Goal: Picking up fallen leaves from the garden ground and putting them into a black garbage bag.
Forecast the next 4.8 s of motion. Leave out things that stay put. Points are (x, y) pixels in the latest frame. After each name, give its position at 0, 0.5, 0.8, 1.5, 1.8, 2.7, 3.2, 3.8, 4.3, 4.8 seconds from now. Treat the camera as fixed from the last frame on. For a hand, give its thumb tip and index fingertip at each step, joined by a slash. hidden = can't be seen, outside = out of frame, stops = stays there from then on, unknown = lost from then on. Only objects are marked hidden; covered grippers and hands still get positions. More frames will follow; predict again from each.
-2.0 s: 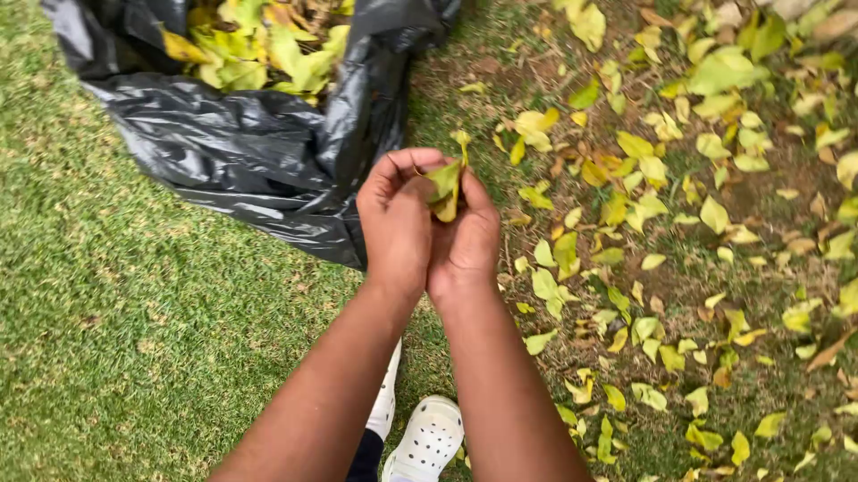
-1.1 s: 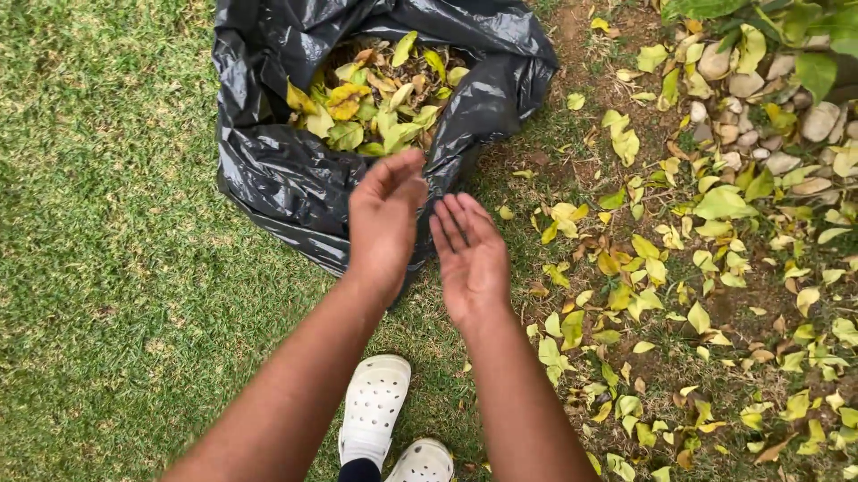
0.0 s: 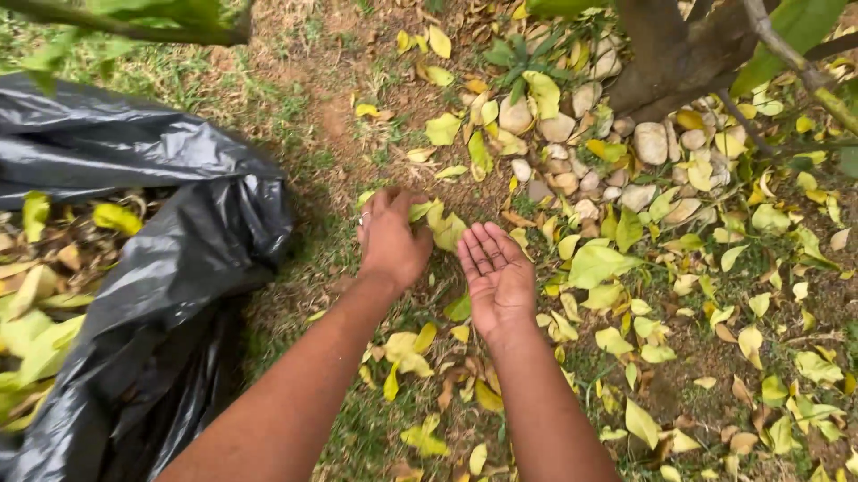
left hand: (425, 236)/(423, 202) (500, 211)/(491, 181) (510, 212)/(491, 178) (419, 212)/(444, 200) (396, 219)/(432, 208) (395, 213)/(436, 208) (400, 216)/(438, 207) (402, 210)/(438, 206) (425, 204)/(430, 200) (427, 201)/(430, 201)
right hand: (500, 234)/(488, 226) (519, 239)/(508, 232) (534, 241)/(521, 232) (472, 193)/(450, 182) (514, 165)/(505, 159) (470, 222)/(474, 233) (505, 151)/(511, 147) (455, 222)/(456, 216) (536, 186)/(544, 168) (544, 162)/(556, 138)

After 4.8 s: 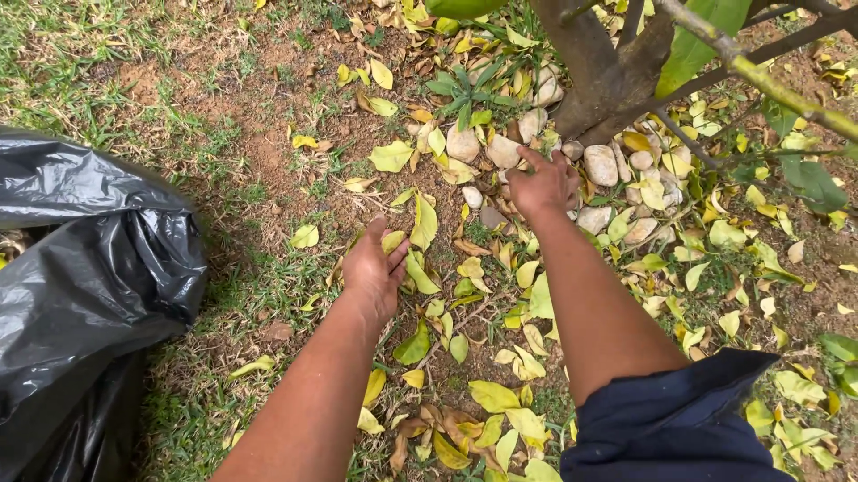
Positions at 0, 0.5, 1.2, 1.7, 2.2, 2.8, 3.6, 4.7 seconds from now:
left hand: (379, 221)/(384, 222) (376, 217)/(389, 228) (359, 223)/(382, 230) stops
right hand: (508, 177)/(520, 152) (501, 161)/(524, 140) (554, 165)/(551, 167) (535, 184)/(542, 161) (462, 210)/(453, 228) (537, 179)/(551, 172) (411, 233)/(408, 249) (417, 239)/(437, 193)

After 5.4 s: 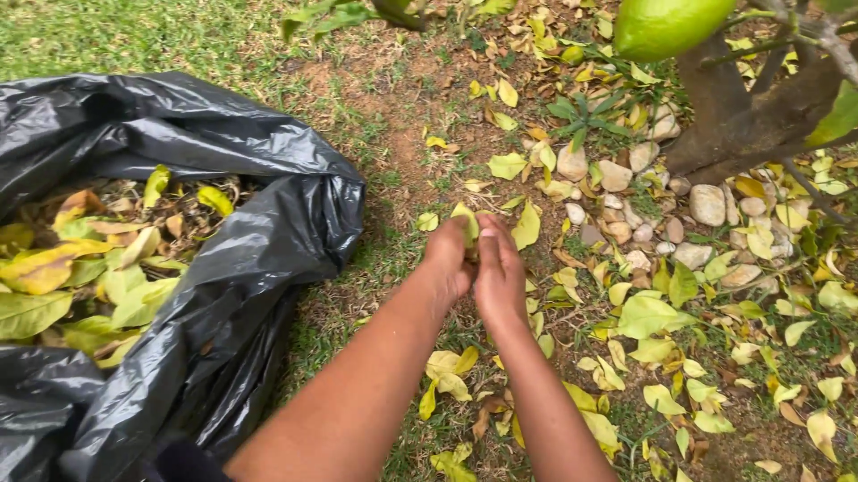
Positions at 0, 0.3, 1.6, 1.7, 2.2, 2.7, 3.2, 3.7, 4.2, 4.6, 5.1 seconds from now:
bunch of small yellow leaves: (466, 228) (440, 173) hidden hidden hidden hidden hidden hidden hidden hidden hidden
bunch of yellow-green leaves: hidden hidden hidden hidden hidden (441, 221) (464, 239) (436, 230) (448, 231) (429, 240) (400, 205)
left hand: (464, 216)/(480, 218) (441, 175)/(451, 185) (391, 246)/(394, 234) (439, 252)/(443, 242) (458, 222)/(460, 219) (420, 182)/(447, 201) (445, 198)/(471, 219) (416, 197)/(449, 208) (424, 205)/(437, 214) (426, 203)/(440, 214) (402, 174)/(418, 177)
right hand: (483, 232)/(473, 216) (456, 195)/(458, 171) (472, 211)/(454, 207) (509, 231)/(499, 224) (503, 230)/(522, 212) (494, 254)/(526, 232) (500, 250)/(507, 235) (533, 230)/(524, 219) (460, 247)/(482, 202) (440, 256)/(431, 223) (431, 196)/(422, 177)

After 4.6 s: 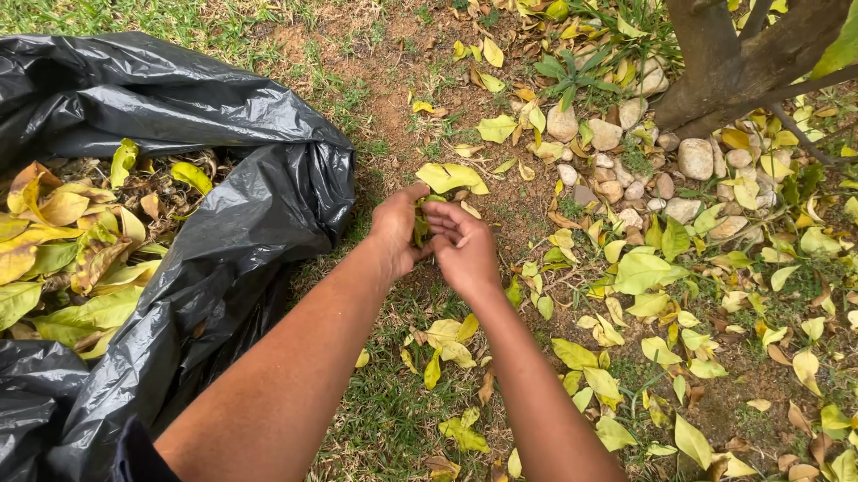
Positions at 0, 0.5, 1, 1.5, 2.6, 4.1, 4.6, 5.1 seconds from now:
bunch of yellow-green leaves: (422, 222) (395, 188) (117, 216) stops
bunch of long pale yellow leaves: hidden hidden hidden hidden (405, 233) (401, 249) stops
left hand: (419, 184)/(433, 195) (398, 154)/(413, 157) outside/(69, 147) (275, 128)/(271, 124) (385, 186)/(393, 188) (373, 207)/(400, 215) (370, 210)/(400, 211) (370, 208)/(394, 208)
right hand: (436, 237)/(425, 205) (431, 176)/(418, 157) (116, 152)/(126, 139) (356, 137)/(355, 143) (451, 189)/(443, 184) (459, 224)/(462, 212) (434, 199)/(436, 187) (425, 215)/(419, 193)

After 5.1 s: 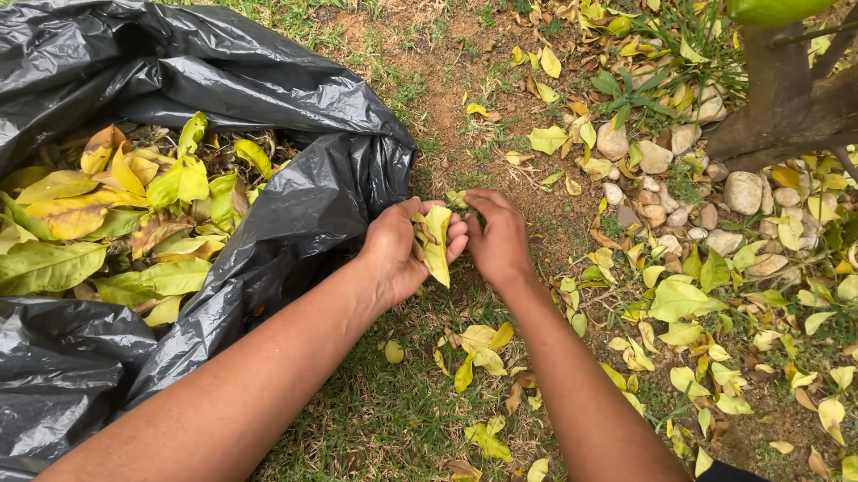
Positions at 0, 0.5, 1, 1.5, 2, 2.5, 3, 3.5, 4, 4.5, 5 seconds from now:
bunch of long pale yellow leaves: (434, 241) (406, 173) (115, 182) (115, 182) (115, 182) (115, 182) hidden hidden hidden hidden hidden
bunch of small pale yellow leaves: hidden hidden hidden hidden hidden (486, 228) (481, 203) (534, 184) (493, 235) (499, 237) (492, 244)
left hand: (419, 204)/(443, 207) (355, 131)/(384, 131) (73, 107)/(121, 109) (315, 115)/(317, 107) (456, 213)/(464, 205) (468, 222)/(471, 218) (493, 171)/(508, 191) (545, 147)/(562, 175) (482, 195)/(509, 205) (474, 213)/(504, 215) (466, 214)/(503, 217)
right hand: (470, 217)/(466, 194) (433, 177)/(429, 147) (199, 213)/(170, 175) (398, 180)/(389, 159) (494, 243)/(495, 214) (496, 240)/(505, 208) (557, 215)/(547, 219) (528, 207)/(544, 180) (552, 220)/(541, 207) (533, 193)/(550, 181) (547, 227)/(538, 248)

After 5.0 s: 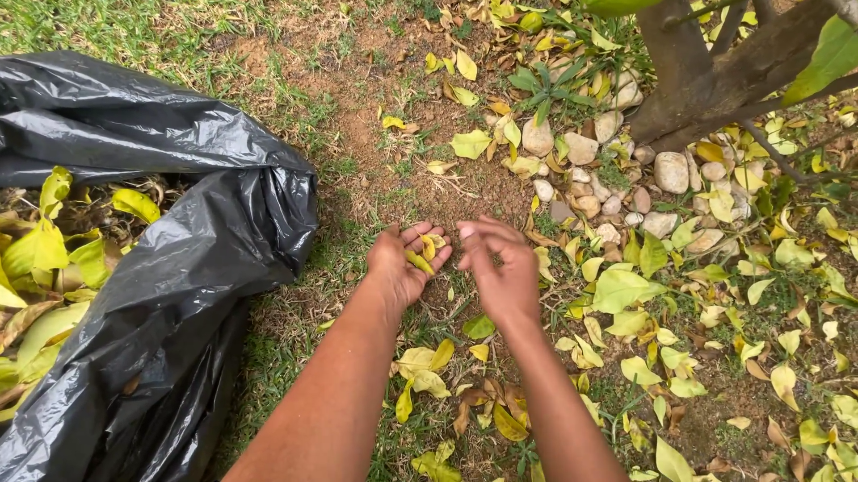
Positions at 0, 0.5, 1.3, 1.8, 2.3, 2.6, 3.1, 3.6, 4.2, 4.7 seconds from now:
bunch of small pale yellow leaves: (424, 254) (422, 255) (422, 253) (419, 257) (423, 256) (430, 243) (327, 273) outside outside outside
broad pale green leaf: (471, 143) (471, 143) (471, 143) (468, 147) (476, 152) (496, 201) (361, 250) outside hidden hidden
left hand: (392, 227)/(432, 224) (389, 231)/(428, 227) (389, 229)/(427, 227) (391, 232)/(428, 228) (394, 231)/(431, 228) (395, 223)/(420, 221) (153, 217)/(211, 195) unknown
right hand: (464, 232)/(461, 255) (497, 193)/(507, 177) (476, 256)/(468, 267) (465, 147)/(471, 140) (466, 164)/(469, 154) (495, 207)/(491, 200) (281, 286)/(270, 259) unknown

